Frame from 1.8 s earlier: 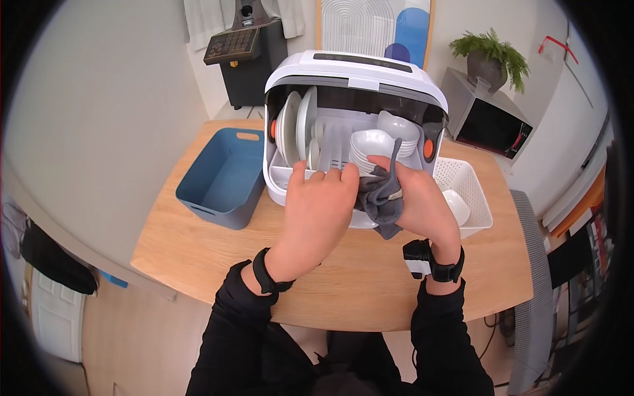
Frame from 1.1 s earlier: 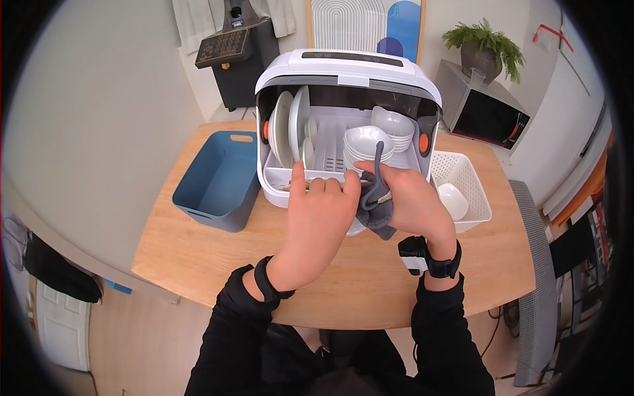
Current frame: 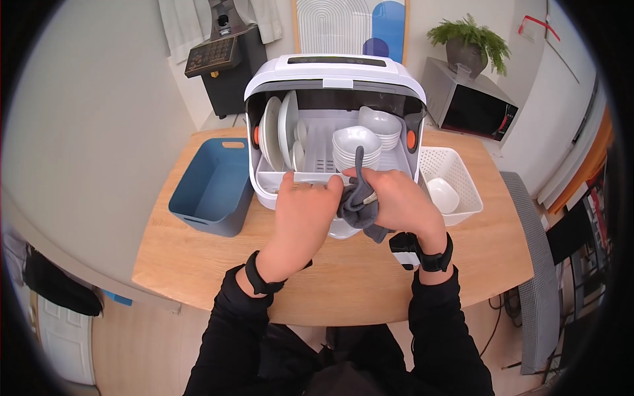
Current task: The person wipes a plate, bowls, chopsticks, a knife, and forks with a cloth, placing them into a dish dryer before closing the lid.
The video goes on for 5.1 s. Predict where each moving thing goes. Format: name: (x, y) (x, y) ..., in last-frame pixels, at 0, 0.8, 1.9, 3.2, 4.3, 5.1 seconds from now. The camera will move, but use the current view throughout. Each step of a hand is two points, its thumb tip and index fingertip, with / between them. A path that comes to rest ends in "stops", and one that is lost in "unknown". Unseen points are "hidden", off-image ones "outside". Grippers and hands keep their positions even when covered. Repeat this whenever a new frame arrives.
gray cloth: (359, 206) (391, 205) (380, 203) (353, 221) (378, 190) (358, 183)
small white bowl: (339, 216) (330, 203) (356, 230) (363, 240) (354, 224) (353, 231)
left hand: (327, 195)/(324, 191) (303, 192)/(303, 184) (319, 214)/(323, 203) (335, 249)/(340, 247) (327, 244)/(336, 240) (338, 196)/(336, 211)
right hand: (363, 207)/(351, 176) (382, 200)/(392, 159) (370, 182)/(361, 183) (375, 225)/(354, 212) (371, 183)/(371, 169) (359, 208)/(363, 164)

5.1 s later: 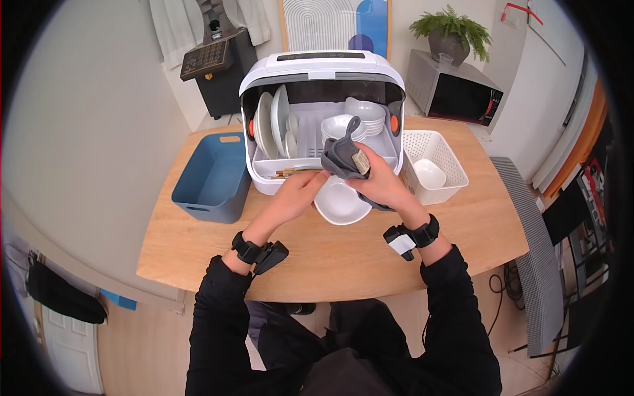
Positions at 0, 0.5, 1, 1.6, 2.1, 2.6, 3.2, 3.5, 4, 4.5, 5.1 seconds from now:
gray cloth: (345, 160) (336, 163) (337, 191) (371, 169) (374, 172) (374, 171) (384, 169) (445, 153) (455, 156) (461, 154) (436, 138)
small white bowl: (342, 201) (335, 193) (331, 204) (331, 132) (342, 121) stops
small white bowl: (429, 174) (429, 174) (429, 174) (429, 174) (429, 174) (429, 174) (429, 174) (429, 174) (429, 174) (430, 174) (426, 153)
left hand: (326, 171)/(326, 187) (314, 162)/(315, 171) (315, 171)/(314, 179) (306, 119)/(311, 130) (324, 109)/(321, 114) (323, 114)/(318, 119) (339, 110)/(331, 113) (410, 150)/(406, 150) (418, 160)/(413, 157) (413, 164)/(410, 160) (412, 138)/(407, 126)
right hand: (346, 183)/(348, 144) (336, 179)/(347, 149) (350, 200)/(343, 175) (377, 180)/(381, 154) (381, 185)/(385, 159) (382, 185)/(387, 159) (384, 177)/(393, 158) (446, 147)/(456, 141) (457, 148)/(465, 147) (462, 149)/(470, 145) (440, 134)/(449, 124)

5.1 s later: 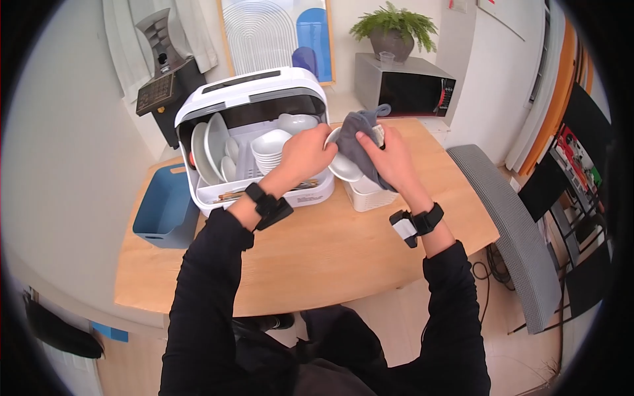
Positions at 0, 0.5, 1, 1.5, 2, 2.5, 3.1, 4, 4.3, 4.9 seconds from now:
gray cloth: (359, 142) (268, 166) (270, 178) (276, 181) (277, 174) (265, 173) (280, 159) (268, 176) (276, 173) (278, 169)
small white bowl: (344, 159) (240, 186) (235, 172) (243, 168) (242, 166) (235, 173) (244, 153) (239, 168) stops
left hand: (331, 146)/(328, 134) (241, 169)/(243, 159) (239, 176)/(239, 159) (235, 180)/(237, 168) (236, 178)/(238, 165) (232, 179)/(236, 163) (238, 172)/(234, 159) (235, 183)/(239, 159) (235, 184)/(235, 162) (232, 177)/(230, 155)
right hand: (360, 137)/(375, 124) (261, 177)/(262, 144) (260, 181)/(257, 155) (262, 181)/(281, 164) (268, 178)/(277, 154) (257, 180)/(258, 152) (264, 166)/(273, 137) (260, 182)/(260, 156) (267, 175)/(273, 148) (265, 171)/(273, 144)

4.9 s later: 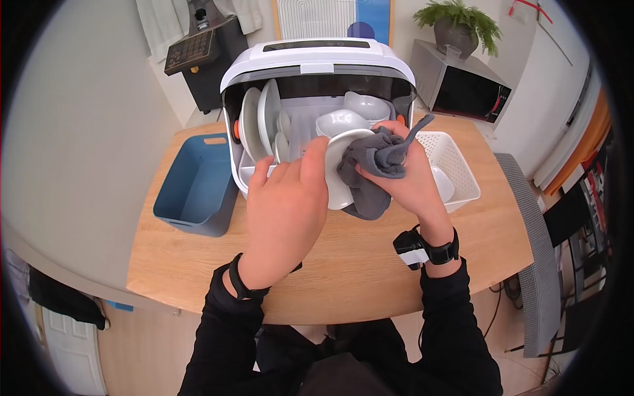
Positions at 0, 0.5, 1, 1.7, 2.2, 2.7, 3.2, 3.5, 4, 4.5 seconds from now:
gray cloth: (373, 168) (376, 167) (373, 175) (392, 163) (403, 142) (359, 168) (401, 154) (390, 177) (389, 175) (402, 131)
small white bowl: (342, 168) (340, 169) (345, 167) (349, 171) (332, 145) (334, 122) (371, 140) (371, 132) (360, 133) (356, 141)
left hand: (316, 172)/(322, 142) (320, 176)/(324, 151) (324, 174)/(332, 148) (321, 133)/(346, 151) (295, 122)/(314, 130) (324, 140)/(337, 141) (353, 178)/(357, 167) (350, 173)/(361, 158) (338, 171)/(347, 163) (357, 182)/(352, 158)
right hand: (357, 168)/(370, 134) (363, 174)/(375, 138) (360, 175)/(369, 142) (372, 170)/(385, 147) (390, 152)/(402, 113) (358, 173)/(353, 132) (412, 116)/(413, 97) (412, 116)/(381, 113) (405, 113)/(368, 113) (379, 139)/(382, 120)

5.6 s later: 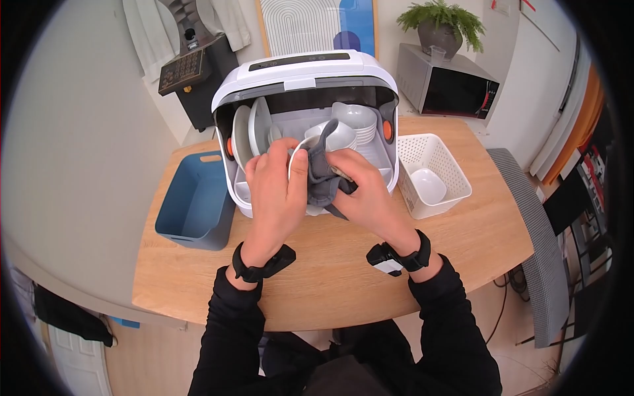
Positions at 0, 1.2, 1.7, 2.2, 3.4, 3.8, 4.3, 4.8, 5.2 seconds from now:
gray cloth: (325, 178) (378, 145) (376, 145) (395, 142) (443, 151) (442, 151) (439, 121) (343, 188) (334, 175)
small white bowl: (304, 161) (329, 128) stops
small white bowl: (428, 187) (428, 187) (428, 187) (428, 187) (428, 187) (434, 188) (443, 173) (385, 177) (288, 184)
left hand: (301, 153)/(299, 149) (306, 115)/(305, 119) (308, 124)/(304, 131) (326, 127)/(316, 131) (416, 173)/(413, 164) (417, 176)/(414, 168) (416, 153)/(412, 142) (303, 182)/(314, 169) (283, 165)/(294, 151)
right hand: (325, 187)/(321, 159) (389, 158)/(385, 133) (387, 158)/(383, 135) (404, 153)/(401, 127) (452, 155)/(452, 143) (452, 156)/(450, 140) (442, 131)/(448, 116) (342, 190)/(345, 156) (316, 177)/(317, 145)

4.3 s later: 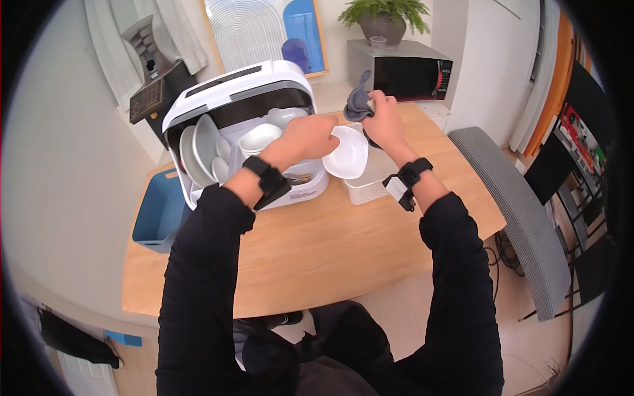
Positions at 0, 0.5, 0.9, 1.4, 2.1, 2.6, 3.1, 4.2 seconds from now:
gray cloth: (359, 106) (253, 181) (246, 171) (244, 177) (239, 181) (243, 173) (254, 157) (242, 182)
small white bowl: (345, 152) (279, 163) (214, 177) (223, 183) (226, 175) (228, 163) (230, 153) (225, 168)
left hand: (330, 140)/(329, 131) (222, 180)/(228, 169) (201, 169)/(204, 157) (216, 178)/(218, 164) (215, 177)/(215, 163) (211, 179)/(210, 166) (215, 173)/(213, 167) (208, 154)/(232, 170)
right hand: (363, 115)/(368, 99) (256, 183)/(248, 154) (232, 175)/(231, 149) (238, 177)/(236, 154) (243, 175)/(228, 157) (239, 172)/(232, 148) (243, 164)/(243, 133) (236, 175)/(224, 157)

